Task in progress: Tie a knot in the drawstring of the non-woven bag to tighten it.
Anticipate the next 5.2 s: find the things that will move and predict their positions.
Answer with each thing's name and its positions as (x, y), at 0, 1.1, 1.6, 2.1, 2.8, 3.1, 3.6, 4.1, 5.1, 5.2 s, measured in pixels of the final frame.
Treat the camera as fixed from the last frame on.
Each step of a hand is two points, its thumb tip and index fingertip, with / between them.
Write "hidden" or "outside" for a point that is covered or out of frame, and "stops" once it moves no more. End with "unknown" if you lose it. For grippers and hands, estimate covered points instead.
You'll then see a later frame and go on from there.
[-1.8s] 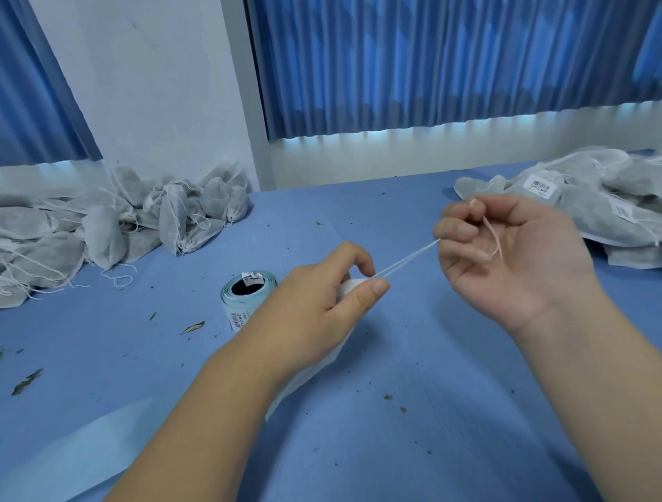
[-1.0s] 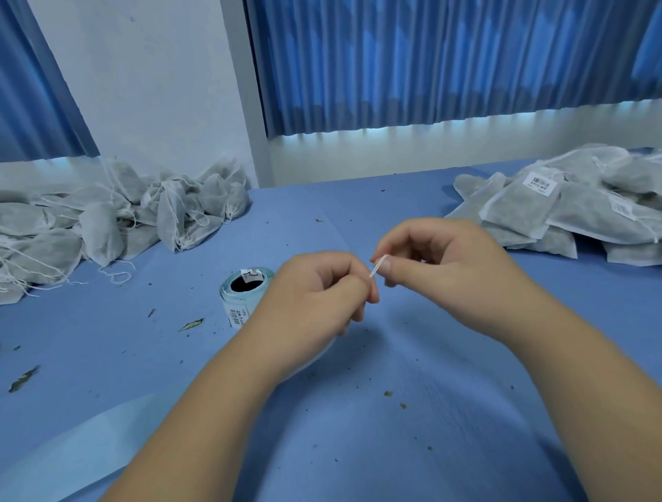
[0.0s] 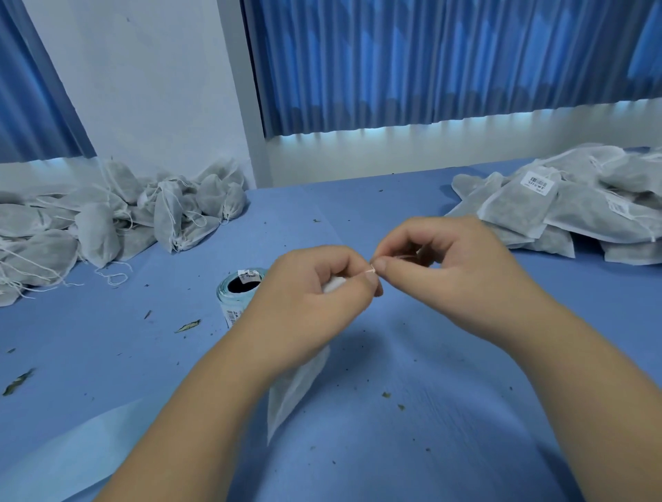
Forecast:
white non-woven drawstring bag: (298, 373) (306, 393) (309, 394) (309, 387) (318, 378) (319, 379) (315, 395) (319, 393) (332, 380) (333, 381)
left hand: (374, 278)/(383, 297) (358, 287)/(355, 296) (369, 300)/(363, 301) (361, 279)/(363, 290) (359, 267)/(363, 278) (356, 269)/(365, 286) (362, 278)/(362, 294) (363, 269)/(359, 289) (361, 267)/(360, 287) (362, 266)/(363, 283)
right hand: (375, 265)/(374, 274) (361, 292)/(363, 297) (377, 293)/(368, 302) (361, 280)/(371, 272) (369, 278)/(364, 288) (372, 276)/(366, 276) (368, 284)/(372, 274) (364, 273)/(372, 270) (362, 270)/(358, 287) (366, 269)/(364, 287)

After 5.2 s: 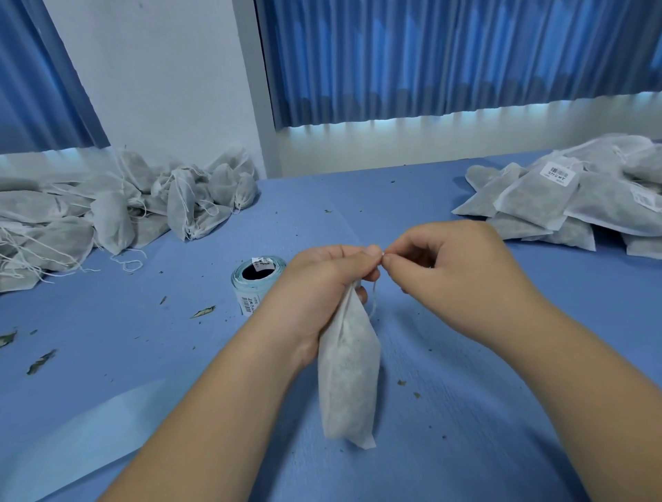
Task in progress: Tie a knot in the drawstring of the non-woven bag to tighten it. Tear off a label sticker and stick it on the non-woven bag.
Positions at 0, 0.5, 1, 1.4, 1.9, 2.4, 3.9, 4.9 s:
white non-woven drawstring bag: (349, 367) (345, 369) (339, 350) (339, 361) (341, 364) (343, 362) (393, 319) (358, 286)
left hand: (379, 254)/(381, 271) (383, 257)/(387, 275) (355, 237)/(360, 252) (396, 248)/(400, 259) (389, 256)/(392, 276) (385, 242)/(388, 265) (402, 276)/(413, 283) (363, 248)/(367, 274)
right hand: (383, 257)/(381, 274) (401, 227)/(412, 230) (422, 256)/(433, 249) (392, 272)/(395, 282) (392, 260)/(391, 277) (389, 257)/(402, 257) (488, 175)/(488, 179) (372, 280)/(346, 270)

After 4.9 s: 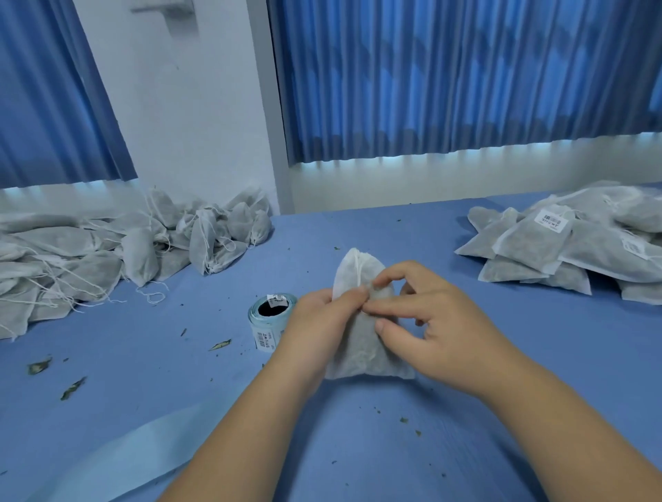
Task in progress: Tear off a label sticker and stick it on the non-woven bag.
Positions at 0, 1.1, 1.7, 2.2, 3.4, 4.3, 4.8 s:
white non-woven drawstring bag: (364, 326) (254, 430) (254, 391) (212, 418) (206, 427) (298, 365) (341, 340)
light blue roll of barcode labels: (272, 321) (270, 328) (273, 321) (273, 327) (281, 310) stops
white barcode label sticker: hidden hidden hidden (288, 334) (292, 353) (292, 244) (332, 252)
left hand: (369, 291)/(373, 314) (236, 372)/(216, 399) (242, 340)/(235, 367) (221, 366)/(210, 391) (206, 375)/(183, 404) (293, 301)/(300, 317) (336, 315)/(346, 317)
right hand: (376, 321)/(353, 312) (292, 352)/(260, 307) (274, 323)/(290, 317) (277, 354)/(269, 315) (311, 347)/(296, 334) (299, 285)/(276, 263) (344, 270)/(336, 272)

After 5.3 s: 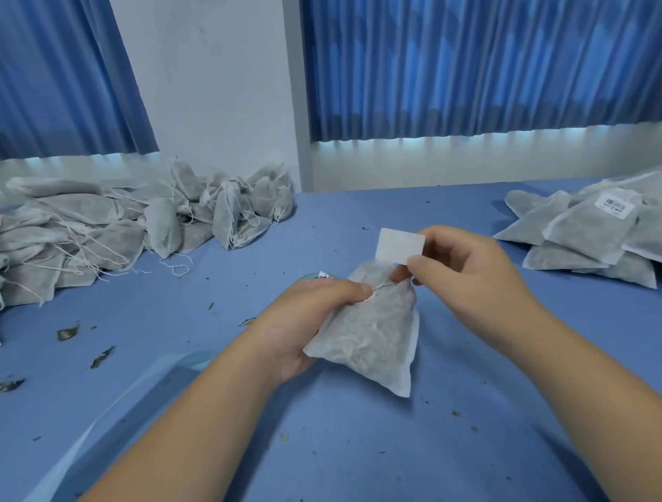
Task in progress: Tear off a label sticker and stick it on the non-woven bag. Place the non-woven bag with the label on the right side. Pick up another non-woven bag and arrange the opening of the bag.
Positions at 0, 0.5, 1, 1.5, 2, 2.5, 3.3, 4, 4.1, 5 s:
white non-woven drawstring bag: (370, 329) (370, 337) (363, 336) (367, 323) (371, 318) (382, 321) (661, 191) outside stops
light blue roll of barcode labels: (319, 279) (319, 279) (319, 279) (319, 279) (319, 279) (319, 279) (319, 279) (319, 279) (319, 279) (309, 295)
white barcode label sticker: (399, 246) (379, 270) (369, 295) (377, 284) (378, 297) (400, 299) outside outside outside hidden
left hand: (370, 293)/(375, 299) (373, 307)/(386, 302) (363, 313)/(369, 305) (364, 277)/(381, 291) (371, 263)/(370, 292) (382, 265)/(377, 301) (587, 237)/(600, 240) (380, 272)/(395, 259) (351, 287)/(351, 268) (211, 321)/(214, 322)
right hand: (412, 262)/(396, 262) (396, 272)/(382, 271) (393, 301)/(362, 298) (359, 292)/(376, 286) (372, 281)/(368, 294) (385, 314)/(372, 300) outside (482, 264)/(481, 266) (431, 273)/(424, 273) (309, 305)/(314, 300)

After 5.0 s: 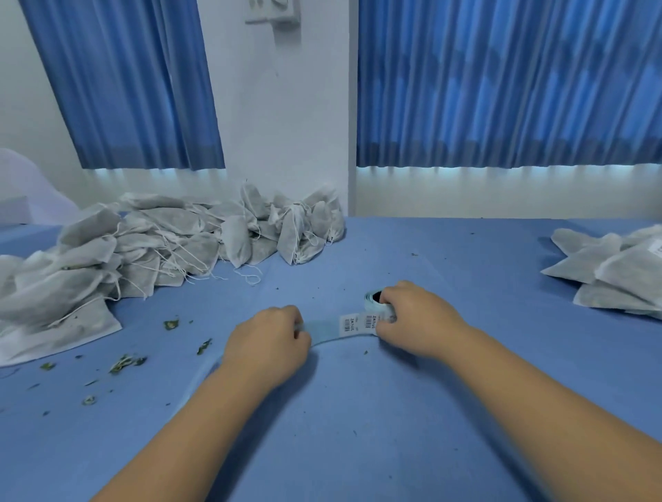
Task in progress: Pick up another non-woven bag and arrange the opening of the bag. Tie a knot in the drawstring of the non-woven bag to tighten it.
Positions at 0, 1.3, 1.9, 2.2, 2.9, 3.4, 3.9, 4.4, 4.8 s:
white non-woven drawstring bag: (236, 241) (236, 237) (310, 217) (423, 208) hidden hidden (484, 351) (458, 365) (475, 377)
light blue roll of barcode labels: (380, 311) (373, 291) (398, 300) stops
left hand: (296, 325)/(297, 326) (245, 265)/(242, 264) (297, 227)/(313, 226) (395, 240)/(428, 214) (513, 277)/(514, 267) (518, 268)/(514, 284) (517, 283)/(545, 301) (517, 298)/(529, 324) (496, 290)/(501, 302)
right hand: (377, 320)/(382, 315) (359, 272)/(355, 284) (371, 266)/(368, 263) (412, 225)/(418, 221) (496, 283)/(507, 305) (506, 289)/(520, 310) (519, 278)/(530, 293) (521, 285)/(521, 299) (501, 299)/(490, 293)

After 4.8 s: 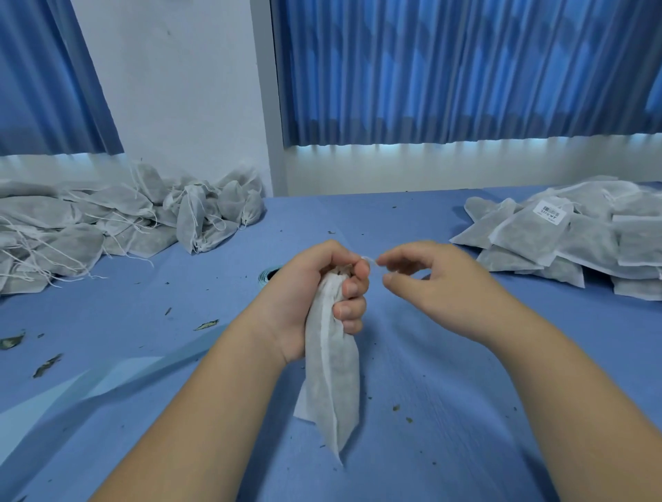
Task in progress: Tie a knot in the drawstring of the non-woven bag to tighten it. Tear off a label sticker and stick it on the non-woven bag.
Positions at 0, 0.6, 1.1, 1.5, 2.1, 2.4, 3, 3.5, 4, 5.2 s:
white non-woven drawstring bag: (331, 367) (327, 370) (314, 366) (316, 359) (319, 355) (324, 352) (326, 362) (326, 364) (322, 363) (373, 338)
left hand: (362, 265)/(362, 279) (370, 274)/(369, 293) (380, 288)/(383, 300) (384, 283)/(388, 290) (375, 265)/(376, 283) (378, 270)/(379, 287) (373, 269)/(376, 292) (367, 265)/(373, 281) (380, 271)/(375, 291) (396, 298)/(385, 314)
right hand: (381, 273)/(371, 268) (372, 276)/(371, 289) (394, 287)/(386, 298) (397, 290)/(392, 298) (382, 270)/(383, 265) (384, 277)/(376, 282) (377, 283)/(373, 291) (380, 269)/(379, 276) (377, 276)/(388, 292) (421, 230)/(427, 234)

